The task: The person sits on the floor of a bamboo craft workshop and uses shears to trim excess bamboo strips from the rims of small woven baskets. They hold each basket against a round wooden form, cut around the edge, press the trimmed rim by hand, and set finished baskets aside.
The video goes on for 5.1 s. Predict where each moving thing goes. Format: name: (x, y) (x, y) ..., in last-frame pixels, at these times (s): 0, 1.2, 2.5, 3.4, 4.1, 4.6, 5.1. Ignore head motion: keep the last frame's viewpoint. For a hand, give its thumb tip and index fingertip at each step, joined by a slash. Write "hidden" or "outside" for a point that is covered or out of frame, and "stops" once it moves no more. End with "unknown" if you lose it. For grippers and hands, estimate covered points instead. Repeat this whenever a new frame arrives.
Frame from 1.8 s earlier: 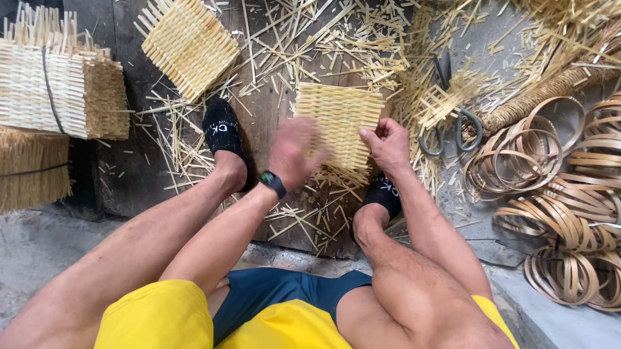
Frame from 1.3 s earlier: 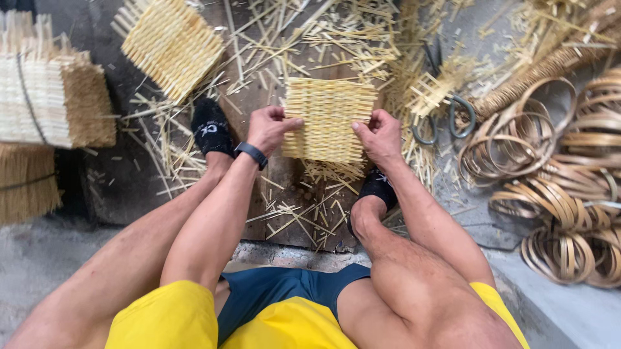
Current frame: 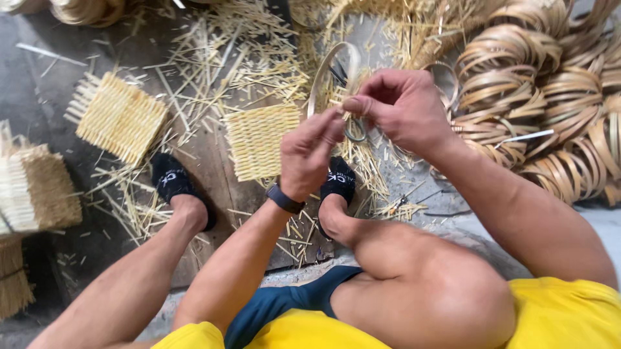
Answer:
woven bamboo mat (basket body): (262, 142) (262, 142) (262, 142) (262, 142) (262, 142) (275, 134) (272, 136)
bamboo rim hoop: (333, 85) (290, 121) (283, 142) (282, 141) (268, 145) (282, 145) (280, 147)
left hand: (336, 126)/(336, 101) (236, 84)/(248, 93) (251, 143)/(252, 139) (252, 135)/(244, 138) (246, 143)/(241, 140) (272, 118)/(272, 114) (271, 117)/(271, 115)
right hand: (348, 105)/(361, 94) (316, 65)/(309, 88) (307, 131)/(308, 125) (306, 127)/(303, 127) (286, 134)/(291, 129) (275, 165)/(275, 178) (287, 137)/(295, 143)

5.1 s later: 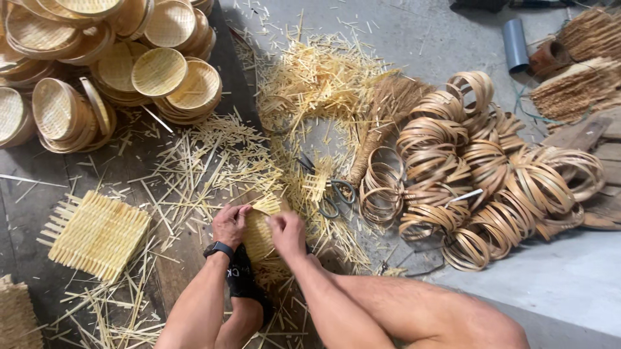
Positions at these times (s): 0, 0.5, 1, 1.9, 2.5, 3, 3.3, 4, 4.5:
woven bamboo mat (basket body): (259, 229) (258, 231) (254, 237) (260, 224) (254, 227) (264, 216) stops
bamboo rim hoop: (259, 233) (262, 234) (261, 238) (260, 213) (251, 234) (263, 228) stops
round wooden form: hidden hidden hidden (269, 230) (254, 237) (266, 228) (270, 227) (265, 224) (271, 225)
metal shears: (328, 189) (328, 189) (328, 189) (328, 189) (325, 190) (337, 211) (313, 216) (316, 211) (309, 210)
woven bamboo offcut: (316, 182) (316, 182) (316, 182) (316, 182) (316, 182) (346, 151) (377, 150) stops
left hand: (248, 206)/(247, 204) (255, 200)/(252, 205) (234, 223)/(230, 220) (252, 206)/(251, 199) (272, 242)/(245, 227) (278, 243)/(272, 218) (282, 240)/(264, 219) (279, 236)/(255, 215) (271, 240)/(264, 214)
right hand: (265, 222)/(272, 226) (265, 209)/(275, 214) (237, 210)/(251, 209) (361, 145)/(366, 141) (331, 207)/(339, 189) (327, 219)/(342, 219) (323, 230)/(333, 213) (328, 212)/(335, 207) (323, 218)/(333, 208)

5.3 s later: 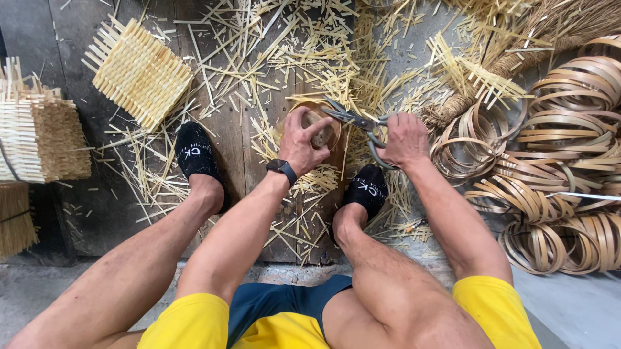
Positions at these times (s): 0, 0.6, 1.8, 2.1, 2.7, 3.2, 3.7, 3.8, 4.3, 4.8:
woven bamboo mat (basket body): (312, 127) (314, 123) (314, 127) (314, 131) (323, 136) (320, 141) (315, 141) (314, 138) (325, 135) (323, 128)
bamboo rim hoop: (312, 127) (314, 125) (314, 127) (314, 131) (323, 136) (320, 141) (315, 141) (314, 138) (327, 131) (325, 124)
round wooden form: (317, 129) (318, 131) (318, 130) (317, 132) (320, 148) (320, 138) (314, 140) (314, 138) (332, 146) (327, 139)
metal shears: (364, 124) (357, 120) (359, 121) (367, 118) (398, 109) stops
left hand: (324, 152)/(331, 123) (327, 151)/(320, 113) (323, 148)/(332, 129) (313, 152)/(331, 137) (318, 120)/(319, 111) (297, 126)/(301, 127) (300, 155)/(303, 151) (298, 151)/(301, 145) (322, 128)/(323, 121) (317, 112)/(319, 114)
right hand: (380, 138)/(394, 130) (378, 137)/(389, 130) (377, 137)/(390, 126) (384, 133)/(396, 132) (341, 137)/(344, 128) (345, 143)/(343, 143) (337, 148)/(339, 151) (336, 148)/(337, 152) (319, 157)/(335, 147) (318, 148)/(331, 142)

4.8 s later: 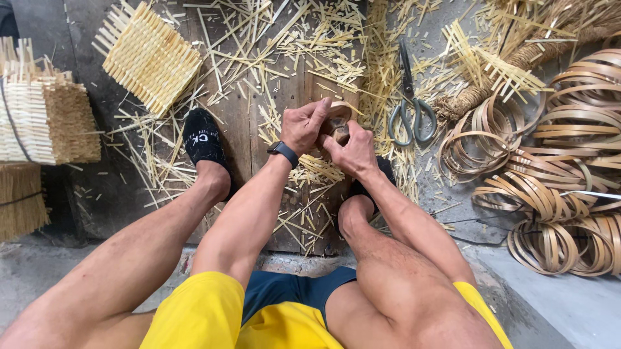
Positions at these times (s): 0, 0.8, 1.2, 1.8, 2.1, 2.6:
woven bamboo mat (basket body): (332, 118) (295, 113) (299, 94) hidden hidden hidden
bamboo rim hoop: (334, 114) (295, 113) (299, 94) hidden hidden hidden
round wooden form: (336, 130) (355, 158) (352, 157) (347, 147) (327, 118) (317, 118)
left hand: (326, 102)/(328, 104) (266, 88)/(282, 94) (287, 50)/(286, 60) (322, 106)/(320, 123) (307, 108)/(306, 101) (173, 69)/(176, 72)
right hand: (326, 139)/(339, 134) (365, 161)/(363, 160) (362, 162)/(360, 154) (368, 150)/(352, 142) (357, 117)/(347, 115) (357, 153)/(354, 149)

